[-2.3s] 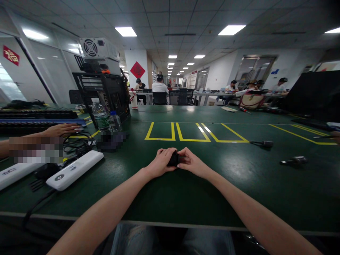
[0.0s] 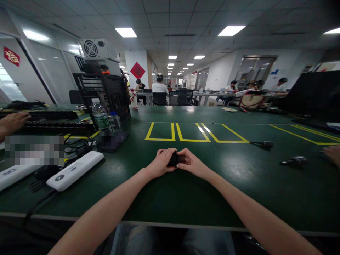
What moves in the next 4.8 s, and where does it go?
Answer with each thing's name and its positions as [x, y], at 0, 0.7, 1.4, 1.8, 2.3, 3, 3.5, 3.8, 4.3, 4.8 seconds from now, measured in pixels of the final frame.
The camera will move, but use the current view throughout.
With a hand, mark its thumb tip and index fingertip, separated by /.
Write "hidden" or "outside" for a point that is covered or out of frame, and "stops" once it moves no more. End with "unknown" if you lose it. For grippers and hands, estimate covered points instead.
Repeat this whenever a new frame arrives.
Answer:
right hand: [179, 166]/[178, 156] [179, 160]/[179, 156] [179, 161]/[178, 155] [179, 165]/[178, 156] [179, 166]/[178, 156] [179, 162]/[178, 156] [179, 165]/[178, 156] [180, 161]/[178, 153] [180, 163]/[179, 156] [182, 159]/[181, 152]

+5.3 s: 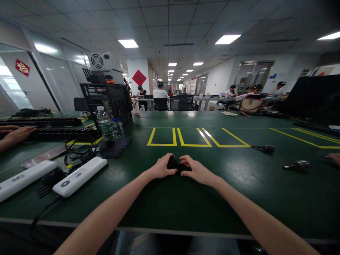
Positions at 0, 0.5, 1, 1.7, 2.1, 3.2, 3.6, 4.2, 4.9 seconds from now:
black computer mouse: [172, 164] [127, 190] [93, 200] [122, 182] [177, 164] stops
left hand: [177, 171]/[176, 157] [134, 198]/[137, 174] [100, 200]/[104, 185] [126, 187]/[130, 171] [181, 172]/[183, 157] stops
right hand: [182, 174]/[179, 160] [128, 200]/[136, 183] [93, 213]/[100, 187] [167, 172]/[163, 170] [181, 161]/[181, 162] [180, 164]/[178, 159] [179, 167]/[178, 162] stops

